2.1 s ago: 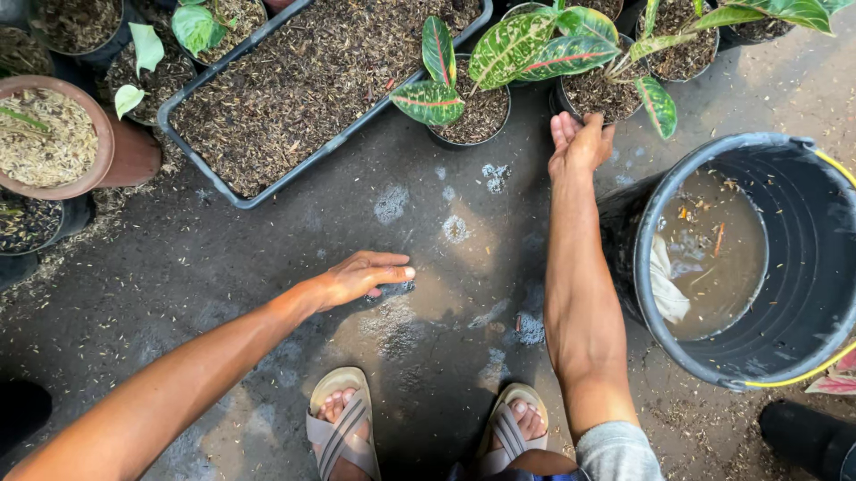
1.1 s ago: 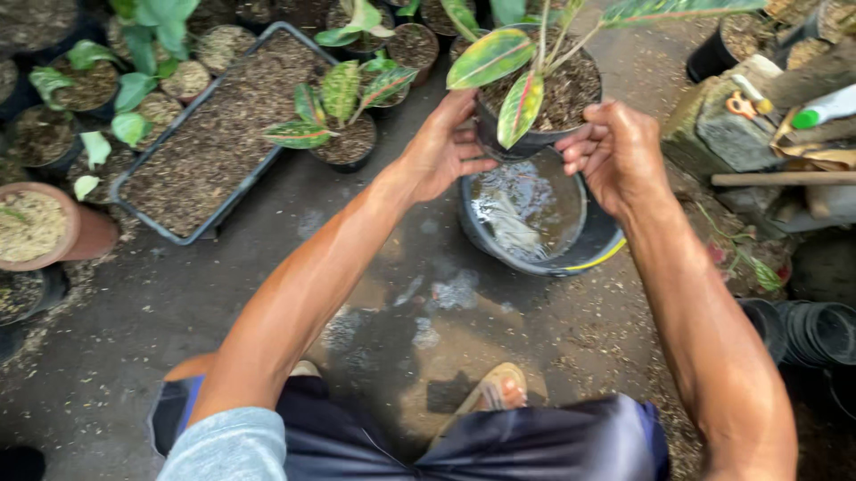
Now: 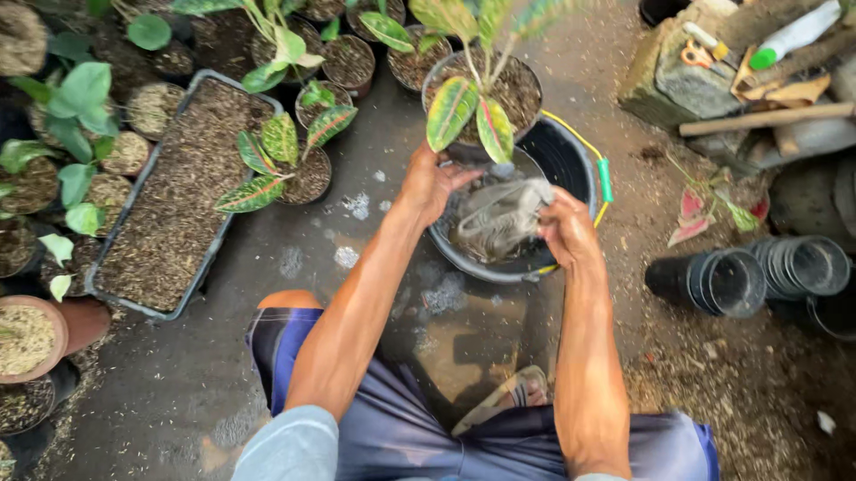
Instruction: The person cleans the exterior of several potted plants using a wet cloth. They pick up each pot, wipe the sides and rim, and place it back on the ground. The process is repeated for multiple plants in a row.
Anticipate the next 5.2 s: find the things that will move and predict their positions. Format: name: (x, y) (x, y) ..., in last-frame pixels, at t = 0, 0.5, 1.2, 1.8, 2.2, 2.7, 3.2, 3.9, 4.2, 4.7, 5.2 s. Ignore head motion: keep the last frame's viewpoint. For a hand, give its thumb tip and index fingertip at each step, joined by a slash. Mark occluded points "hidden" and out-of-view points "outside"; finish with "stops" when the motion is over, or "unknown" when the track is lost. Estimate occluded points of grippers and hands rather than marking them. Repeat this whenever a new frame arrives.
black pot with red-veined variegated plant: (481, 102) (483, 124) (489, 133) (505, 162) (485, 128) (506, 170) (531, 147) (497, 140) (498, 165) (475, 137) (465, 123)
wet gray-white cloth: (502, 214) (523, 187) (544, 203) (528, 234) (548, 183) (522, 238) (527, 222) (553, 207) (520, 233) (515, 222) (511, 211)
left hand: (440, 121)/(462, 117) (455, 144)/(474, 142) (465, 155)/(478, 146) (472, 181)/(482, 160) (454, 148)/(471, 145) (465, 177)/(481, 152) (475, 174)/(472, 151) (467, 168)/(483, 162) (470, 185)/(485, 175) (442, 166)/(462, 155) (434, 157)/(451, 146)
right hand: (536, 206)/(525, 185) (510, 200)/(514, 183) (554, 155)/(546, 123) (614, 119)/(534, 108) (548, 177)/(532, 135) (588, 144)/(542, 131) (587, 151)/(566, 130) (513, 207)/(539, 167) (607, 141)/(537, 116) (460, 183)/(466, 159) (537, 203)/(531, 167)

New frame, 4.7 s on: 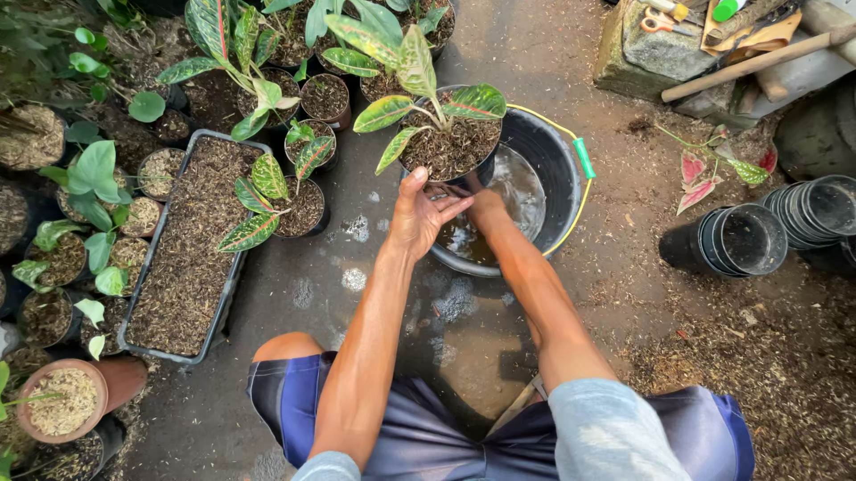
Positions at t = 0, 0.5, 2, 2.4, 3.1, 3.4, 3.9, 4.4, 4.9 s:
black pot with red-veined variegated plant: (451, 139) (439, 129) (488, 143) (476, 132) (481, 130) (471, 129) (498, 166) (531, 147) (520, 145)
wet gray-white cloth: (503, 212) (499, 203) (538, 128) (515, 181) (535, 134) (514, 190) (513, 229) (504, 210) (525, 208)
left hand: (421, 171)/(444, 160) (413, 165)/(433, 153) (454, 172)/(462, 148) (454, 165)/(458, 149) (449, 158)/(464, 157) (442, 161)/(463, 155) (444, 178)/(468, 155) (463, 172)/(464, 172) (466, 181)/(466, 171)
right hand: (453, 189)/(455, 164) (526, 192)/(514, 159) (564, 133)/(532, 109) (503, 197)/(513, 153) (564, 132)/(530, 101) (469, 209)/(496, 166) (556, 105)/(503, 113) (587, 141)/(555, 124) (576, 149)/(553, 134)

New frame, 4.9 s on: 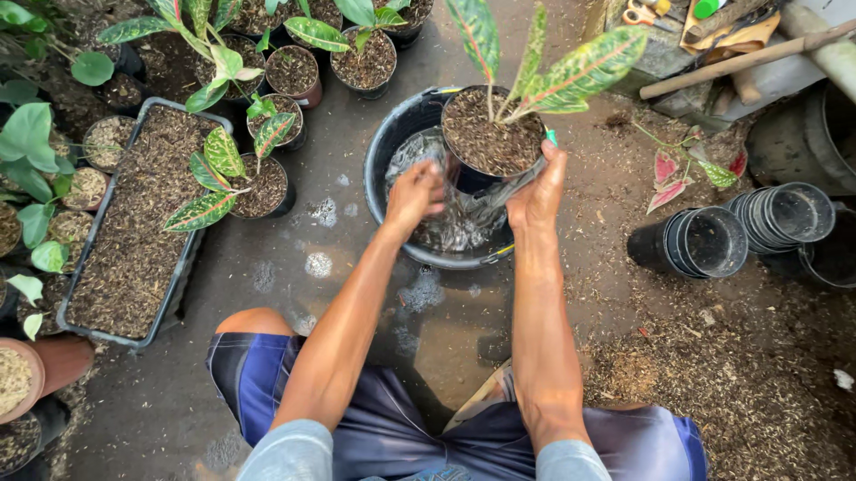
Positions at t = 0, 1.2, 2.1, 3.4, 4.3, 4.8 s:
black pot with red-veined variegated plant: (492, 135) (455, 119) (464, 126) (468, 125) (457, 136) (412, 115)
wet gray-white cloth: (495, 200) (514, 115) (499, 203) (489, 196) (481, 210) (468, 199)
left hand: (437, 169)/(439, 158) (446, 156)/(446, 142) (424, 155)/(462, 155) (401, 132)/(432, 134) (422, 165)/(444, 144) (365, 142)/(416, 144)
right hand: (548, 143)/(526, 125) (496, 136)/(507, 109) (559, 83)/(483, 80) (534, 118)/(512, 102) (549, 140)/(519, 105) (437, 169)/(442, 151)

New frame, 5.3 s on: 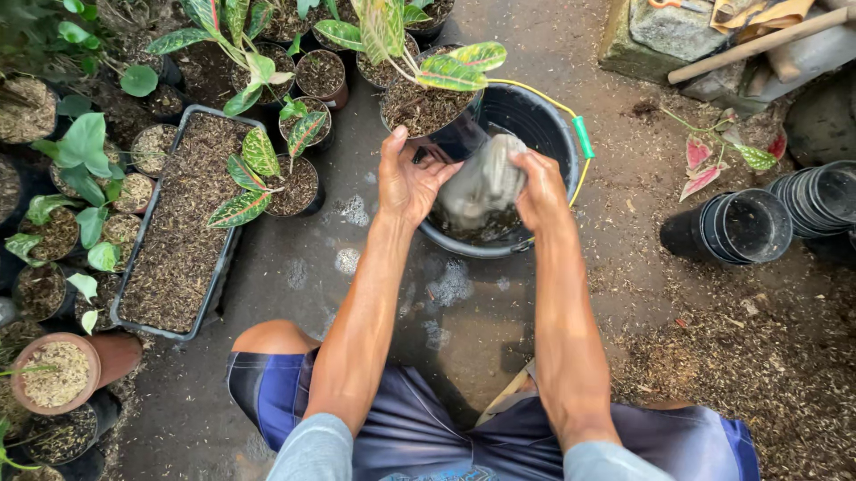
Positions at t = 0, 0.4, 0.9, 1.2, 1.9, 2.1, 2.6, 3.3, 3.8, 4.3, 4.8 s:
black pot with red-veined variegated plant: (433, 102) (448, 112) (461, 132) (457, 132) (448, 120) (461, 132) (476, 107) (475, 135) (444, 117) (457, 98) (493, 142)
wet gray-white cloth: (484, 180) (505, 138) (493, 188) (504, 196) (497, 170) (500, 198) (515, 177) (503, 207) (504, 188) (505, 167) (517, 206)
left hand: (400, 133)/(435, 131) (428, 143)/(443, 132) (428, 157)/(452, 149) (419, 143)/(455, 150) (410, 144)/(455, 145) (412, 148)/(457, 142) (434, 140)/(455, 130) (433, 155)/(456, 141) (388, 139)/(449, 147) (411, 127)/(449, 124) (442, 162)/(466, 130)
right hand: (504, 154)/(492, 143) (462, 169)/(495, 122) (559, 47)/(476, 71) (537, 60)/(511, 54) (518, 118)/(501, 100) (522, 102)/(490, 106) (519, 122)/(510, 108) (570, 76)/(500, 76) (464, 178)/(473, 162) (518, 146)/(513, 131) (594, 86)/(532, 77)

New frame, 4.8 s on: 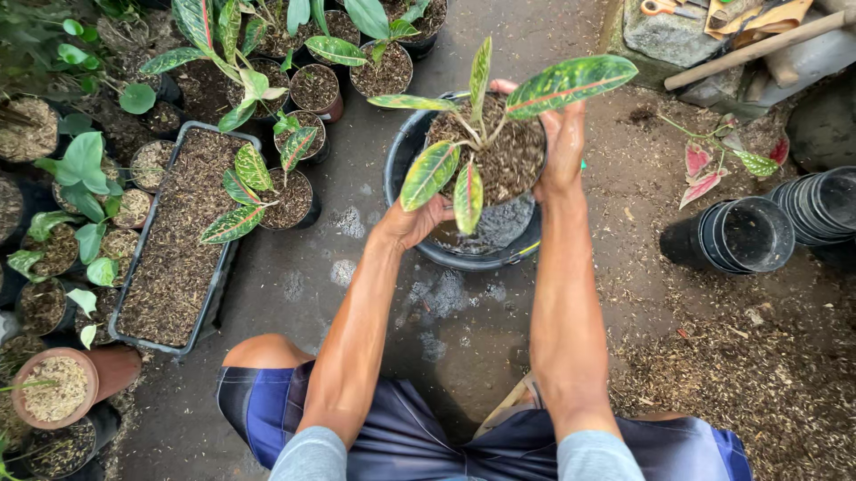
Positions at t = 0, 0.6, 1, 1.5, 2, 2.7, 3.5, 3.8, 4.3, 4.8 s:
black pot with red-veined variegated plant: (484, 154) (492, 170) (518, 157) (569, 97) (612, 109) (616, 81) (369, 174) (341, 197) (344, 210) (345, 213)
wet gray-white cloth: (503, 220) (485, 230) (481, 219) (475, 202) stops
black bucket with yellow handle: (475, 182) (475, 182) (475, 182) (475, 182) (489, 173) (531, 146) stops
left hand: (432, 175)/(458, 142) (442, 144)/(467, 132) (496, 213)/(494, 206) (429, 163)/(405, 143) (427, 208)/(423, 206) (530, 205)/(470, 195) (327, 220)/(336, 203) (300, 213)/(323, 199) (316, 222)/(333, 217) (316, 244)/(318, 235)
right hand: (584, 97)/(523, 88) (547, 147)/(530, 124) (578, 133)/(562, 140) (642, 102)/(595, 76) (693, 126)/(650, 88) (703, 113)/(647, 78) (426, 143)/(398, 134) (383, 165)/(362, 168) (369, 168)/(352, 177) (331, 126)/(324, 131)

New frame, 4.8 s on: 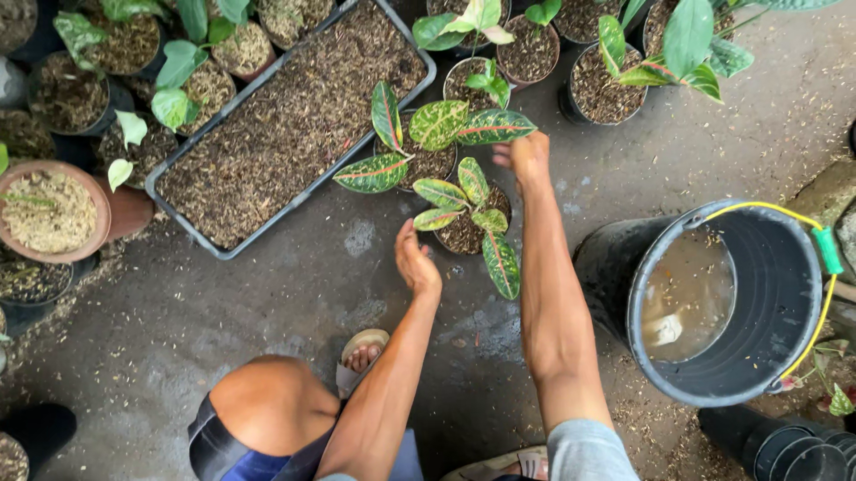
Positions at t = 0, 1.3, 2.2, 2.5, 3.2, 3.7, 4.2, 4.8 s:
wet gray-white cloth: (662, 329) hidden (694, 304) (699, 334) (671, 347) (754, 366) (691, 371) (764, 373)
small white-rimmed pot with green seedling: (476, 88) (706, 203) (718, 245) (715, 234) (718, 274) (722, 256) (730, 290) (725, 251)
left hand: (403, 216)/(404, 199) (640, 220)/(607, 175) (678, 242)/(676, 207) (692, 228)/(683, 215) (693, 284)/(691, 234) (685, 263)/(688, 227) (699, 254)/(682, 235) (697, 260)/(687, 222)
right hand: (505, 110)/(490, 106) (729, 248)/(707, 245) (706, 289)/(695, 273) (707, 328)/(721, 295) (804, 330)/(763, 255) (705, 329)/(733, 288) (785, 317)/(765, 272) (711, 331)/(730, 281)

